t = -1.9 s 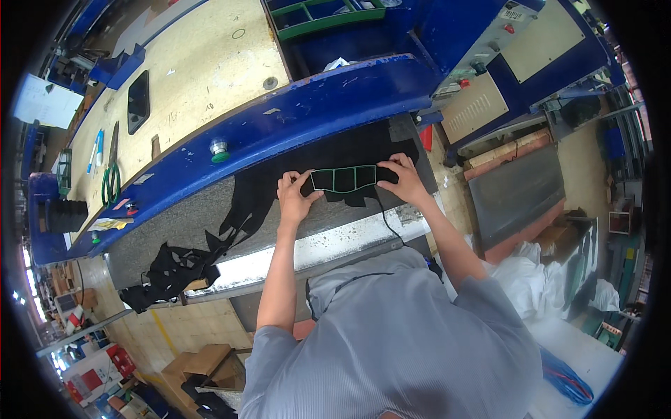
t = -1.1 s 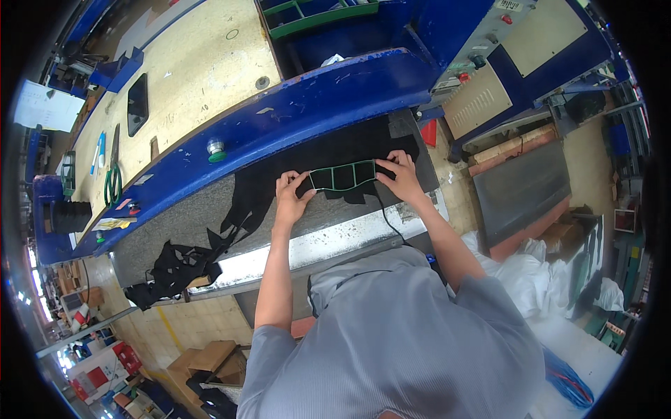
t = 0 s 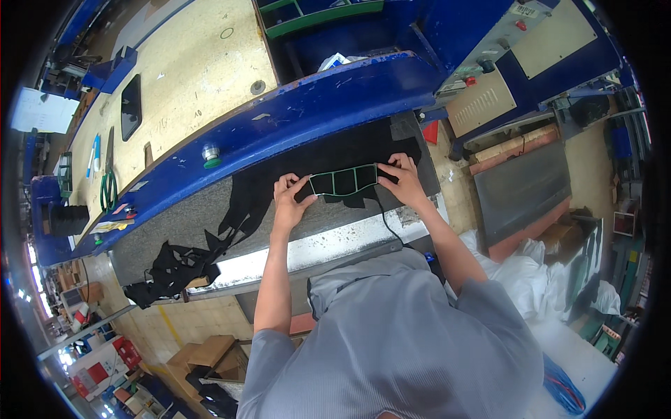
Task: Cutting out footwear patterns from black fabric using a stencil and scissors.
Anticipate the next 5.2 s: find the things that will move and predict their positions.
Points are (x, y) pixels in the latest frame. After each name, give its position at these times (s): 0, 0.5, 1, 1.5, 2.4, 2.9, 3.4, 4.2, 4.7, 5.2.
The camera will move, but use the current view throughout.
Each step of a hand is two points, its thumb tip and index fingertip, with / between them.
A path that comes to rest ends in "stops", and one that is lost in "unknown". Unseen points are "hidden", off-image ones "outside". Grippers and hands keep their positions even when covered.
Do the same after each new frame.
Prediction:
green metal cutting die: (344, 181) (344, 177) (337, 141) (337, 141) (337, 141) (337, 141) (337, 141) (346, 180) (348, 181) (345, 176)
sliding press table with grey cutting mat: (294, 222) (294, 222) (270, 185) (256, 176) (245, 183) (255, 185) (281, 209) (271, 215) stops
left hand: (315, 199)/(310, 177) (316, 200)/(311, 175) (327, 220)/(324, 221) (321, 194)/(308, 188) (319, 199)/(313, 196) (324, 209)/(321, 213) (321, 208)/(318, 218) (321, 193)/(315, 204) (326, 191)/(321, 201) (323, 181)/(315, 194)
right hand: (381, 181)/(379, 166) (385, 178)/(381, 163) (287, 193)/(292, 190) (249, 188)/(257, 190) (299, 216)/(295, 206) (322, 225)/(321, 199) (331, 198)/(333, 191) (327, 186)/(329, 193) (341, 181)/(343, 187) (340, 175)/(338, 179)

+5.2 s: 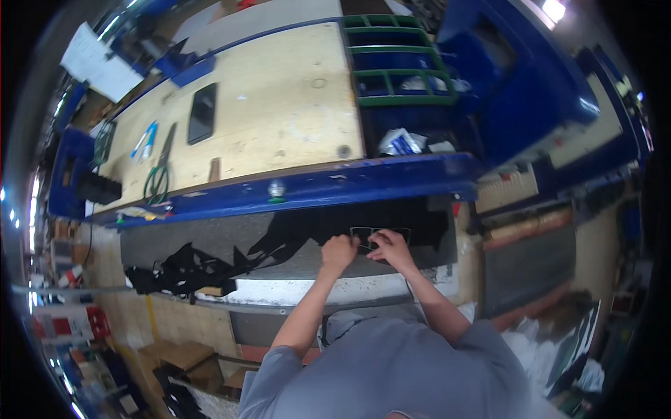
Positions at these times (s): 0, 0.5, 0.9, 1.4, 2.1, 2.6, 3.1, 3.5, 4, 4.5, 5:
green metal cutting die: (380, 239) (377, 238) (381, 237) (379, 239) (379, 239) (379, 239) (383, 237) (382, 237) (384, 233) (375, 242) (389, 222)
wooden-handled hammer: (212, 291) (212, 291) (212, 291) (212, 291) (195, 315) (395, 274) (423, 276) (422, 274) (414, 290) (376, 302) (376, 302)
left hand: (357, 236)/(346, 245) (359, 235)/(348, 244) (357, 235)/(351, 241) (250, 262)/(250, 262) (210, 310)/(211, 309) (377, 301)/(380, 290) (369, 251)/(369, 244) (368, 252)/(367, 246) (370, 247)/(370, 239) (339, 276)/(338, 271) (352, 304)/(345, 309)
right hand: (373, 235)/(371, 237) (397, 233)/(403, 244) (404, 234)/(412, 245) (420, 242)/(422, 255) (395, 280)/(392, 285) (375, 273)/(368, 275) (412, 287)/(412, 288) (412, 285)/(414, 284) (407, 297)/(407, 294) (371, 253)/(377, 229) (392, 237)/(395, 208)

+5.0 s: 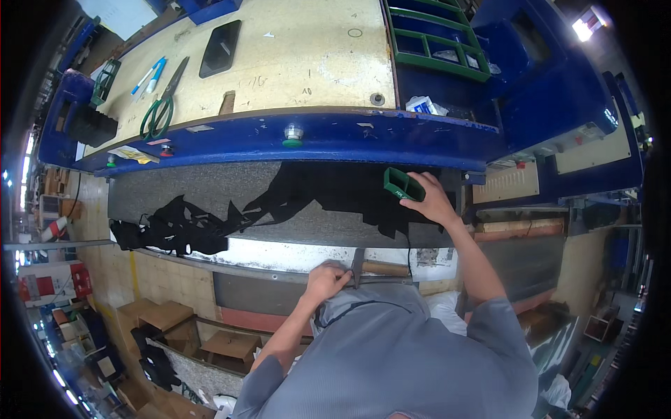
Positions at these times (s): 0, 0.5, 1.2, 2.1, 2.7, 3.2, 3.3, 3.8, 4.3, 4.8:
green metal cutting die: (404, 185) (384, 197) (391, 200) (399, 175) (399, 175) (399, 175) (399, 175) (399, 175) (398, 184) (444, 228)
sliding press table with grey cutting mat: (291, 213) (291, 213) (291, 213) (296, 200) (295, 197) (301, 202) stops
left hand: (350, 273)/(342, 278) (354, 206)/(352, 185) (362, 205)/(362, 183) (334, 248)/(333, 246) (333, 236)/(330, 235) (340, 253)/(333, 252) (339, 254)/(333, 253) (333, 260)/(327, 265) (366, 184)/(353, 192) (385, 192)/(380, 173)
right hand: (403, 202)/(409, 174) (389, 216)/(396, 185) (413, 217)/(415, 205) (298, 212)/(295, 204) (291, 174)/(289, 173) (389, 270)/(391, 256) (388, 269)/(391, 256) (391, 268)/(391, 264) (379, 184)/(376, 190) (428, 231)/(429, 239)

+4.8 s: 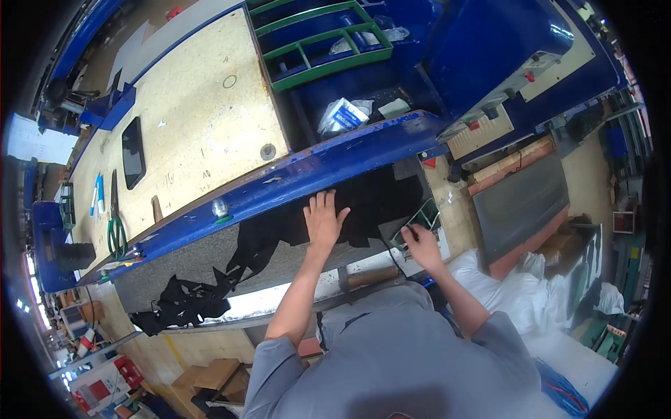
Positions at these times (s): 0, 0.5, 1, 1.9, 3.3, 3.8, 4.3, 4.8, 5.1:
green metal cutting die: (416, 224) (418, 226) (416, 247) stops
cut black fabric piece: hidden (350, 199) (329, 277) (306, 245) (353, 295) (359, 289) (356, 288) (206, 307) (195, 195)
cut black fabric piece: hidden hidden (352, 218) (351, 216) (354, 276) (360, 272) (359, 270) (215, 186) (193, 137)
left hand: (346, 208)/(333, 192) (333, 201)/(330, 193) (330, 276)/(326, 265) (284, 218)/(302, 207) (349, 267)/(358, 259) (349, 287)/(357, 278) (366, 278)/(366, 263) (212, 183)/(201, 165) (183, 138)/(166, 130)
right hand: (403, 230)/(409, 235) (396, 236)/(404, 228) (376, 219)/(377, 206) (371, 211)/(377, 207) (359, 273)/(356, 266) (355, 273)/(360, 264) (355, 273)/(352, 255) outside outside

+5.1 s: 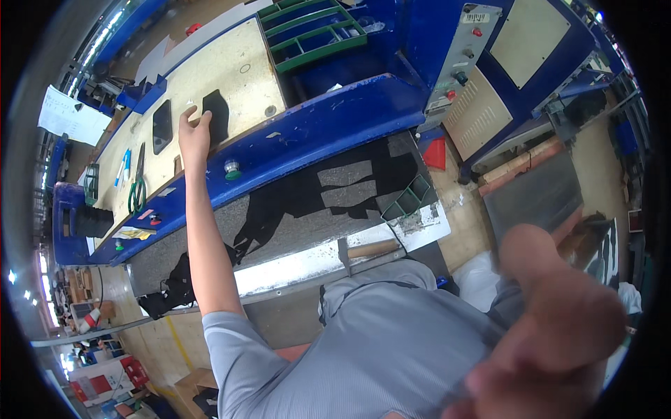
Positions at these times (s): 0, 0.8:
cut black fabric piece: (215, 117) (197, 133)
left hand: (208, 112)/(194, 108) (268, 216)/(252, 211)
right hand: (449, 319)/(461, 311) (400, 338)/(409, 321)

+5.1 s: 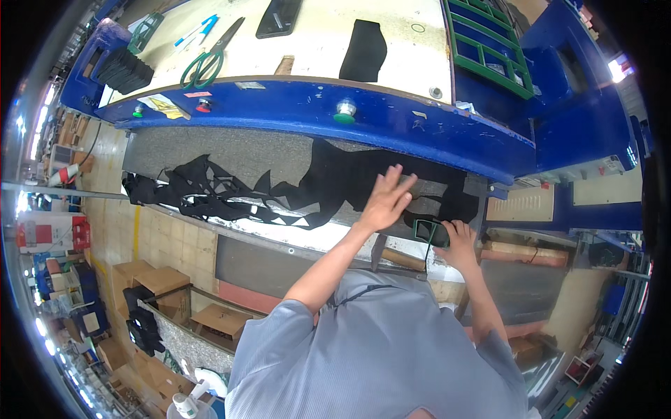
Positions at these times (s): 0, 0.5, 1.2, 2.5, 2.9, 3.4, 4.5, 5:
green metal cutting die: (433, 234) (365, 200) (349, 190) (358, 193) (358, 194) (358, 193) (363, 185) hidden
sliding press table with grey cutting mat: (311, 193) (311, 193) (311, 193) (311, 193) (311, 193) (311, 193) (306, 187) (298, 160)
left hand: (405, 195)/(405, 172) (296, 176)/(297, 167) (324, 199)/(319, 179) (330, 195)/(327, 182) (328, 201)/(327, 189) (328, 199)/(326, 188) (334, 219)/(331, 213) (345, 199)/(341, 200)
right hand: (437, 251)/(444, 222) (373, 220)/(380, 188) (376, 208)/(377, 184) (390, 201)/(389, 190) (390, 199)/(388, 188) (391, 193)/(389, 187) (410, 188)/(409, 184) (337, 128)/(342, 134)

